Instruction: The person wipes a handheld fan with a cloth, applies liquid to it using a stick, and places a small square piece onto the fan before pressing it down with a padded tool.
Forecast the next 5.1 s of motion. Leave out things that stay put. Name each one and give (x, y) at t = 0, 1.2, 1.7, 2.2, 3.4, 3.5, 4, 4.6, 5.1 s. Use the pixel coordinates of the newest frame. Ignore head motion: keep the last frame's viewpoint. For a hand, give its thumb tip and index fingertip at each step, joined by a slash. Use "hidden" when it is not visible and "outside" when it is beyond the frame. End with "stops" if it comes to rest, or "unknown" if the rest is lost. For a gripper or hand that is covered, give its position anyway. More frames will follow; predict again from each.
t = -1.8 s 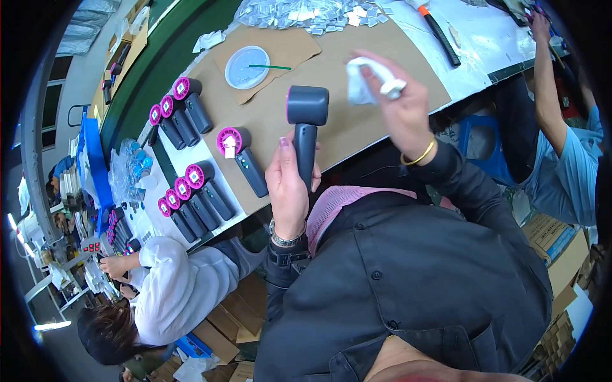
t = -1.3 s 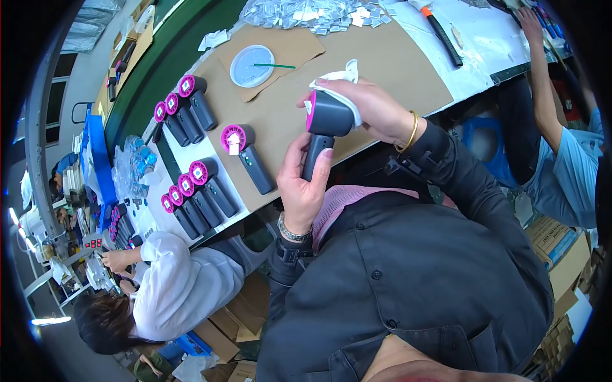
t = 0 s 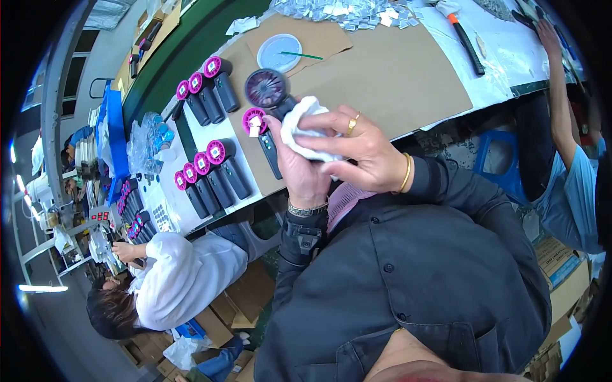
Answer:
dark gray handheld fan with pink ring: (281, 110) (315, 155) (303, 156) (291, 171) (287, 132) (292, 139) (298, 132) (300, 130) (324, 118)
white wiping cloth: (306, 130) (368, 184) (345, 173) (348, 169) (336, 153) (333, 142) (340, 150) (343, 136) (348, 146)
left hand: (263, 123)/(297, 98) (351, 159)/(370, 145) (322, 142)/(341, 144) (290, 155)/(318, 119) (276, 119)/(322, 104) (290, 119)/(331, 101) (288, 118)/(304, 82) (302, 112)/(304, 83) (335, 129)/(334, 87)
right hand: (322, 153)/(308, 139) (384, 186)/(340, 192) (335, 187)/(322, 156) (326, 147)/(318, 157) (324, 148)/(310, 148) (315, 132)/(305, 137) (335, 117)/(322, 119) (336, 114)/(318, 116) (334, 125)/(316, 139)

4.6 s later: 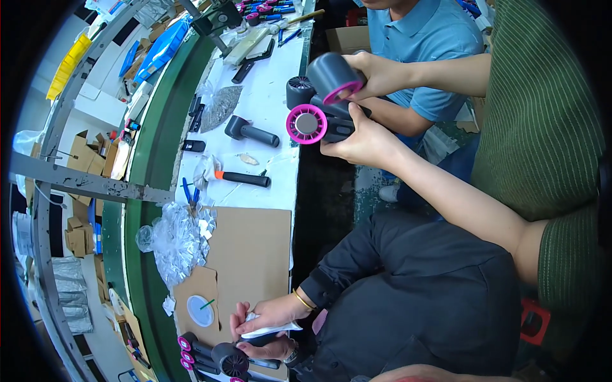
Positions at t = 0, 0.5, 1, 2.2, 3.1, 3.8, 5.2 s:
dark gray handheld fan with pink ring: (246, 348) (240, 340) (245, 346) (251, 349) (244, 347) (247, 342) (253, 309)
white wiping cloth: (265, 327) (272, 328) (278, 327) (270, 330) (281, 294) (284, 324) (270, 325)
left hand: (234, 343)/(221, 326) (249, 339)/(227, 321) (245, 347)/(224, 321) (231, 317)/(231, 289) (229, 349)/(227, 327) (236, 340)/(241, 323) (237, 330)/(247, 300)
right hand: (245, 329)/(246, 329) (250, 334)/(258, 341) (251, 330)/(263, 339) (252, 328)/(245, 319) (257, 285)/(265, 294) (272, 333)/(269, 331) (283, 328)/(266, 334)

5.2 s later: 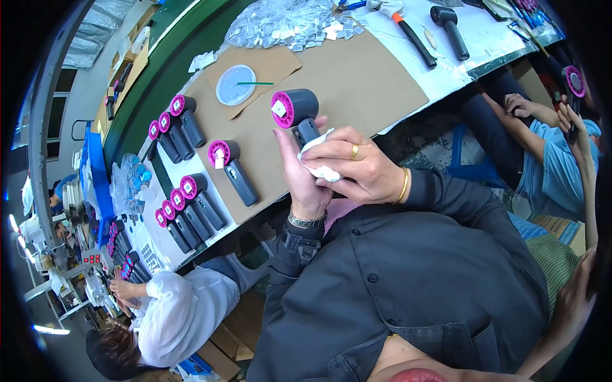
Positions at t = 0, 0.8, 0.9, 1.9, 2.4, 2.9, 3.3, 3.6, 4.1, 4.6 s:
dark gray handheld fan with pink ring: (304, 129) (333, 152) (336, 152) (335, 155) (323, 145) (337, 156) (333, 156) (338, 160) (339, 153) (341, 164)
white wiping cloth: (320, 158) (332, 116) (341, 113) (343, 106) (370, 118) (350, 143) (356, 140) (340, 120) (355, 111) (346, 129)
left hand: (263, 132)/(309, 116) (299, 134)/(355, 148) (302, 136)/(356, 150) (291, 147)/(353, 157) (276, 140)/(342, 150) (298, 139)/(355, 157) (292, 142)/(347, 148) (307, 149)/(352, 161) (289, 142)/(355, 159) (310, 158)/(358, 172)
right hand: (324, 173)/(307, 161) (324, 120)/(313, 106) (327, 114)/(315, 104) (335, 98)/(323, 95) (364, 101)/(355, 83) (335, 149)/(325, 109) (334, 144)/(329, 112) (326, 123)/(322, 103) (346, 119)/(342, 87) (331, 138)/(319, 117)

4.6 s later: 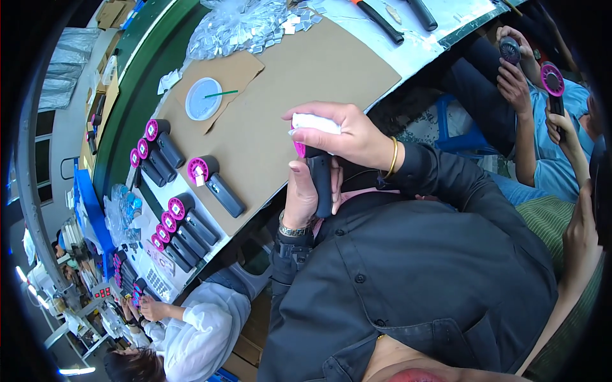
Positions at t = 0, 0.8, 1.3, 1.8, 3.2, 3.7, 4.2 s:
dark gray handheld fan with pink ring: (318, 160) (282, 140) (285, 131) (288, 129) (294, 142) (300, 143) (316, 148)
white wiping cloth: (316, 124) (330, 107) (288, 156) (295, 164) (287, 117) (296, 122) (322, 109)
left hand: (282, 161)/(338, 165) (230, 154)/(301, 132) (246, 136)/(298, 122) (248, 138)/(302, 120) (256, 137)/(314, 140) (250, 141)/(315, 143) (283, 148)/(332, 158)
right hand: (300, 136)/(286, 117) (329, 100)/(312, 83) (305, 159)/(290, 153) (310, 164)/(299, 163) (293, 122)/(284, 116) (306, 110)/(292, 99) (308, 102)/(299, 114)

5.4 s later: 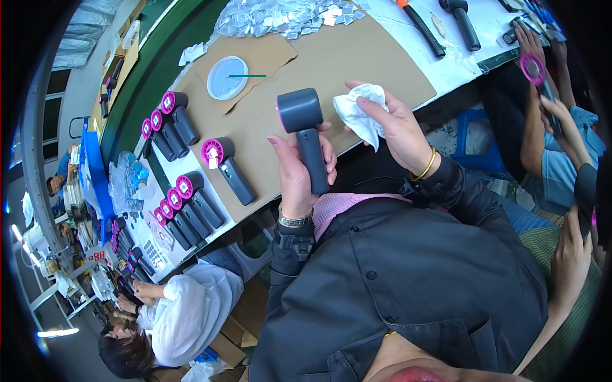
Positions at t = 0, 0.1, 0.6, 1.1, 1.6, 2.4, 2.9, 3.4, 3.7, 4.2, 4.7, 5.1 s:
dark gray handheld fan with pink ring: (306, 135) (313, 135) (342, 126) (360, 128) (366, 124) (310, 111) (307, 104) (304, 106) (287, 123) (274, 138) (266, 142) (271, 126)
white wiping cloth: (361, 112) (360, 112) (367, 106) (372, 87) (375, 85) (339, 95) (325, 117) (340, 152) (347, 183) (324, 111) (278, 98) (323, 96)
left hand: (263, 134)/(328, 126) (275, 135)/(327, 129) (345, 148)/(322, 107) (351, 151)/(316, 105) (337, 140)/(327, 111) (266, 122)/(315, 105) (250, 135)/(298, 104) (266, 126)/(315, 116) (265, 134)/(302, 132) (269, 137)/(287, 134) (268, 143)/(251, 140) (283, 131)/(257, 126)
right hand: (364, 97)/(347, 85) (363, 95)/(345, 83) (382, 83)/(351, 80) (397, 79)/(362, 72) (388, 81)/(358, 77) (315, 139)/(303, 111) (310, 152)/(297, 125) (330, 179)/(312, 169) (343, 195)/(323, 192) (338, 108)/(322, 92) (299, 126)/(283, 107) (348, 116)/(331, 101)

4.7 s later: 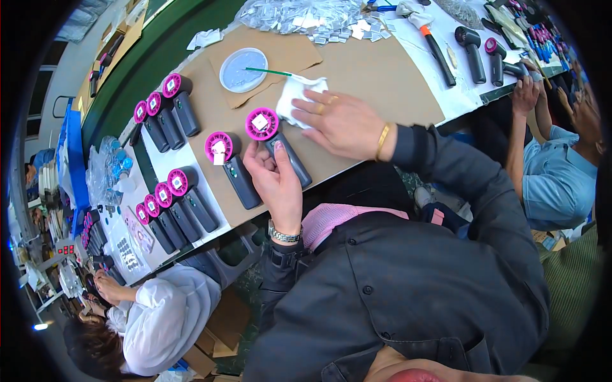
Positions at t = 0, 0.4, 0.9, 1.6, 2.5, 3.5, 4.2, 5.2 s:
dark gray handheld fan with pink ring: (276, 144) (285, 128) (281, 121) stops
white wiping cloth: (299, 100) (347, 106) (292, 159) (244, 125) outside (224, 29) stops
left hand: (278, 145)/(257, 140) (296, 135)/(266, 126) (289, 155)/(280, 147) (229, 136)/(229, 125) (232, 165)/(228, 168) (238, 153)/(228, 143) (265, 162)/(254, 152) (283, 159)/(279, 158)
right hand: (312, 132)/(297, 111) (362, 129)/(348, 112) (309, 159)/(287, 162) (262, 137)/(253, 122) outside (284, 152)/(271, 148) (301, 163)/(290, 158) (251, 42)/(255, 29)

